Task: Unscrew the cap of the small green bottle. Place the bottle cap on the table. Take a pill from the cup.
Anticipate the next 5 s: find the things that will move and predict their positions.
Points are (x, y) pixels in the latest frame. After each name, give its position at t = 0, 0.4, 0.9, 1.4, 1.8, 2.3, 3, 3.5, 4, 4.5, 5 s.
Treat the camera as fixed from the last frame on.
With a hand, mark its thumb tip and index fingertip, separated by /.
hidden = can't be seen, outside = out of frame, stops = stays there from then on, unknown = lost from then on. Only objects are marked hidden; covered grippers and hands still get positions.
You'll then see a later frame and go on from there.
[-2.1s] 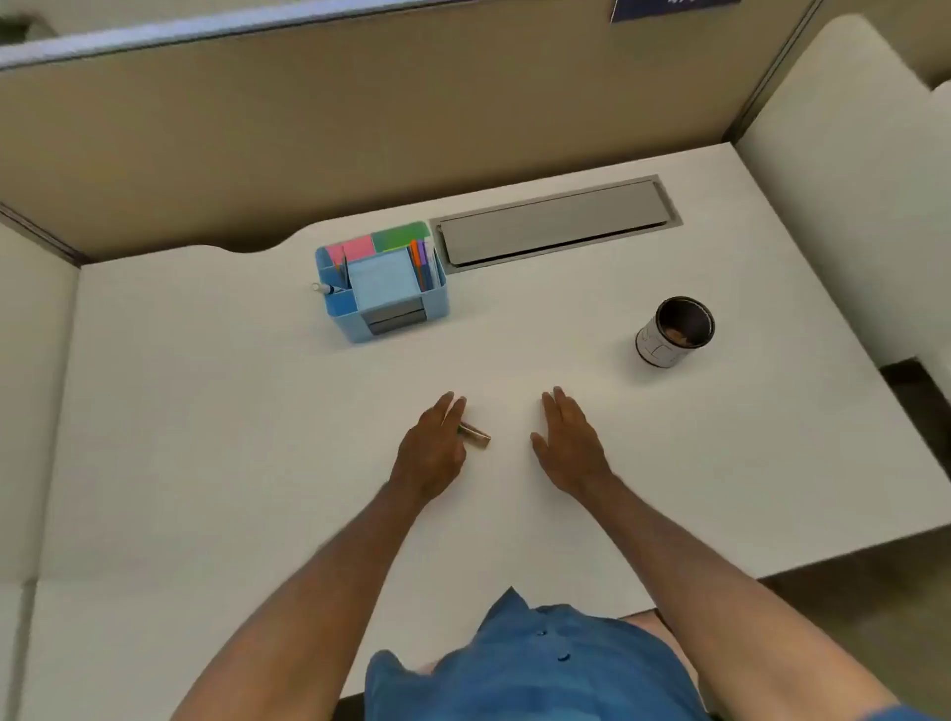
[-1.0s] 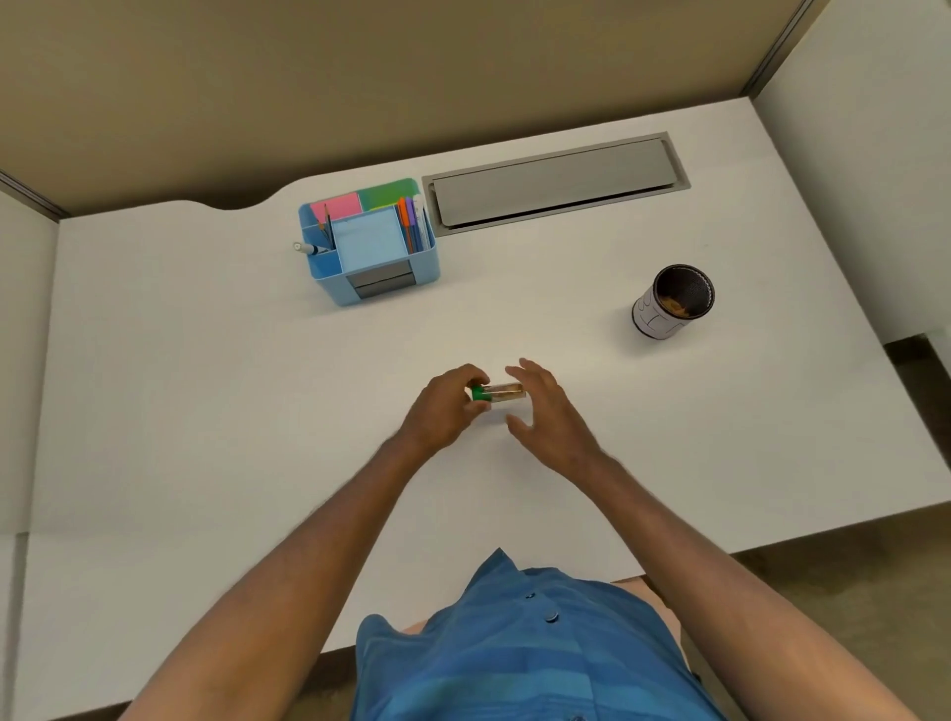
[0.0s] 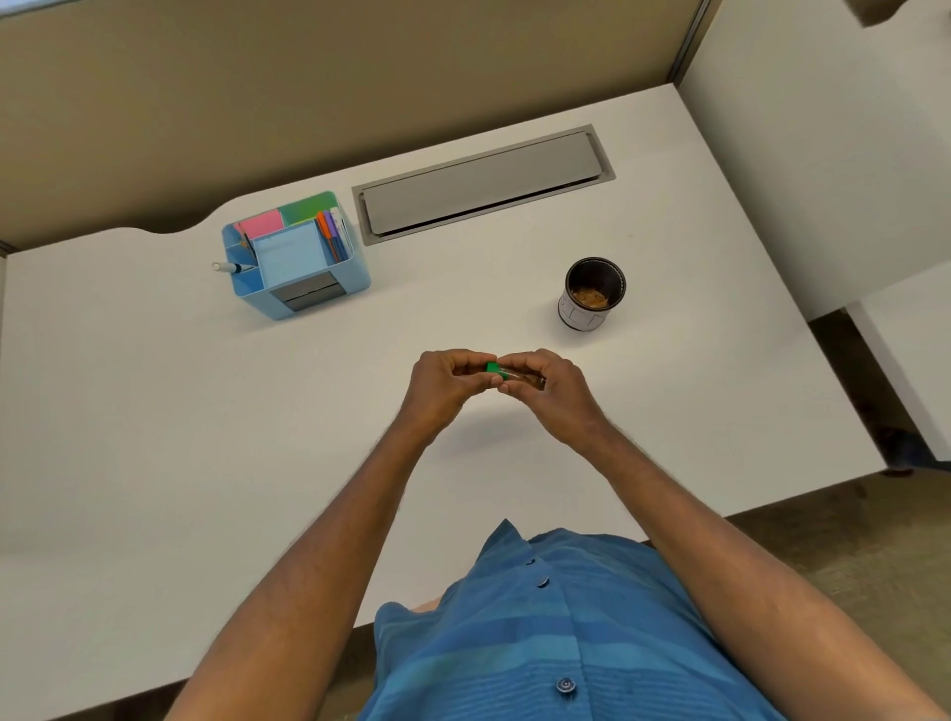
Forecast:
small clear bottle: (519, 376) (539, 364) (550, 357) (541, 358) (542, 342) (548, 349) (558, 342) (620, 283) (615, 292) (622, 285) (618, 307)
green bottle cap: (493, 369) (517, 355) (528, 350) (515, 355) (476, 355) (449, 373) stops
left hand: (497, 382)/(493, 363) (515, 367)/(514, 351) (529, 363)/(526, 348) (511, 366)/(509, 351) (473, 364)/(474, 351) (452, 383)/(449, 369) (493, 373)/(466, 341) (606, 316)/(572, 265) (609, 310)/(582, 263) (604, 313)/(566, 263) (481, 389)/(464, 368)
right hand: (501, 387)/(500, 363) (523, 374)/(520, 350) (536, 371)/(535, 351) (527, 369)/(523, 347) (536, 349)/(532, 331) (539, 356)/(539, 338) (555, 339)/(559, 321) (618, 293)/(618, 273) (612, 293)/(607, 282) (613, 288)/(608, 271) (611, 306)/(617, 289)

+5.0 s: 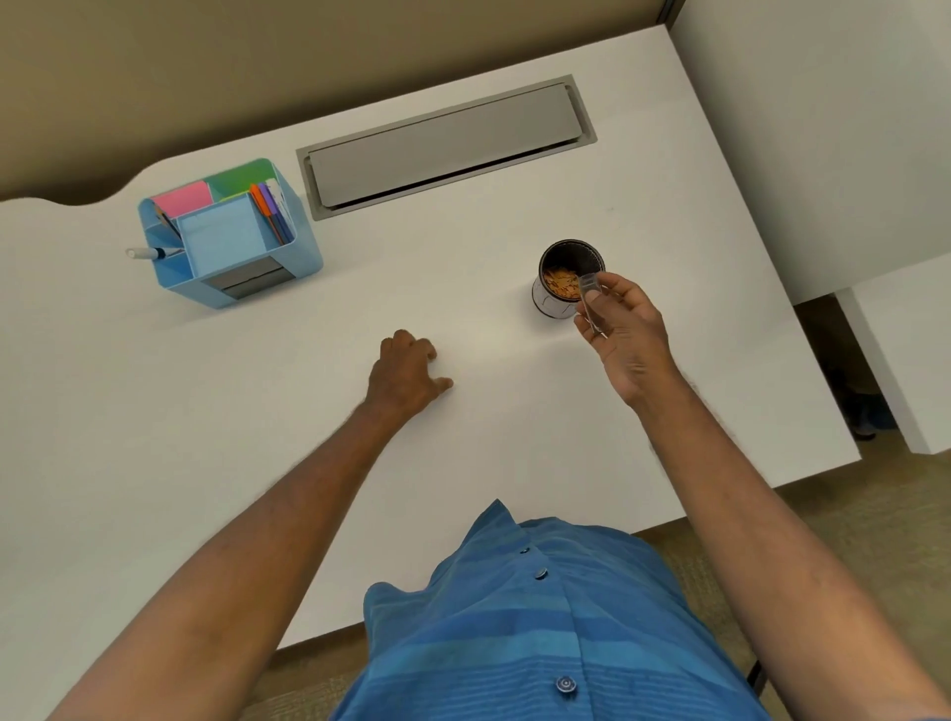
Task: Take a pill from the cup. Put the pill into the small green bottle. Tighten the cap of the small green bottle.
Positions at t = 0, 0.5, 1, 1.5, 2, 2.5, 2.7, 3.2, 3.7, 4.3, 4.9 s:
small clear bottle: (594, 302) (549, 348) (455, 386) (412, 400) (365, 414) (314, 415) (301, 412) (291, 409) (288, 402) (290, 398) (283, 393)
green bottle cap: (411, 376) (407, 374) (407, 361) (368, 391) (321, 415) (270, 425) (255, 427) (241, 415) (245, 407) (239, 408) (233, 402)
left hand: (448, 386)/(428, 362) (411, 382)/(413, 366) (398, 354)/(409, 345) (364, 384)/(368, 382) (323, 413)/(334, 399) (275, 417)/(296, 410) (256, 413)/(282, 414) (259, 417)/(266, 400) (263, 419)/(267, 388) (244, 402)/(257, 386) (254, 411)/(250, 379)
right hand: (587, 301)/(594, 282) (536, 334)/(542, 315) (431, 385)/(438, 369) (394, 404)/(395, 381) (347, 422)/(341, 400) (301, 430)/(286, 404) (289, 429)/(274, 403) (265, 422)/(262, 397) (260, 414)/(260, 396) (269, 408)/(263, 392) (262, 406)/(261, 389)

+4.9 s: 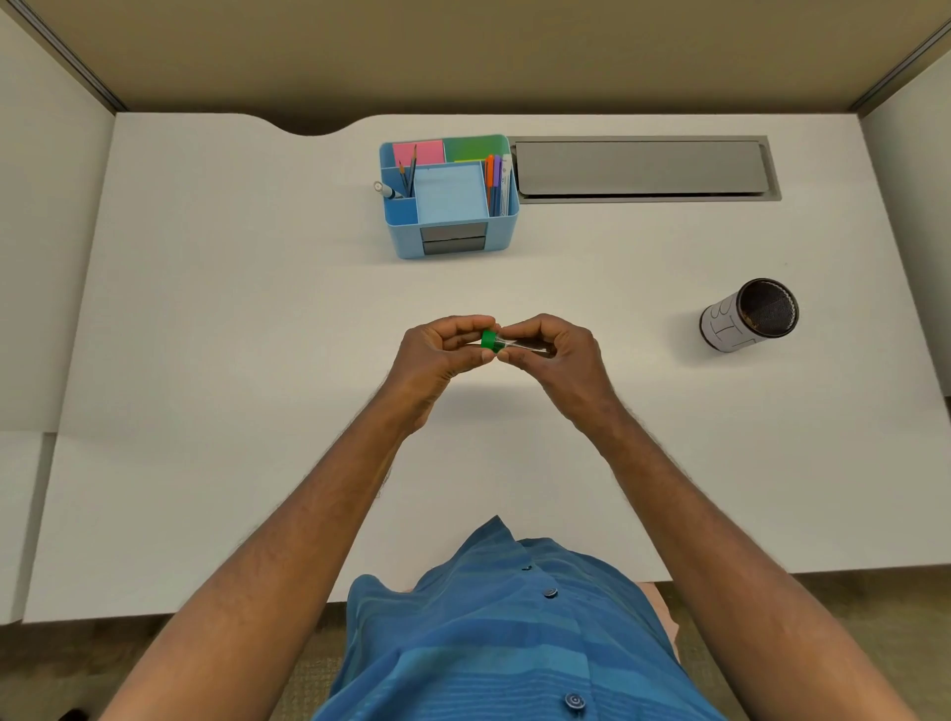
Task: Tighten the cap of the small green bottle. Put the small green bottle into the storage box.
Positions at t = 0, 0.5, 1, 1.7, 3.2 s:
small clear bottle: (523, 346) (521, 346) (521, 346) (515, 336) (406, 221)
green bottle cap: (492, 340) (490, 340) (488, 341) (485, 333) (401, 216)
left hand: (489, 356)/(492, 326) (484, 344)/(485, 324) (484, 353)/(488, 331) (482, 346)/(484, 323) (383, 213)/(378, 206)
right hand: (501, 353)/(503, 337) (497, 351)/(498, 334) (499, 353)/(501, 336) (488, 343)/(493, 325) (402, 221)/(403, 205)

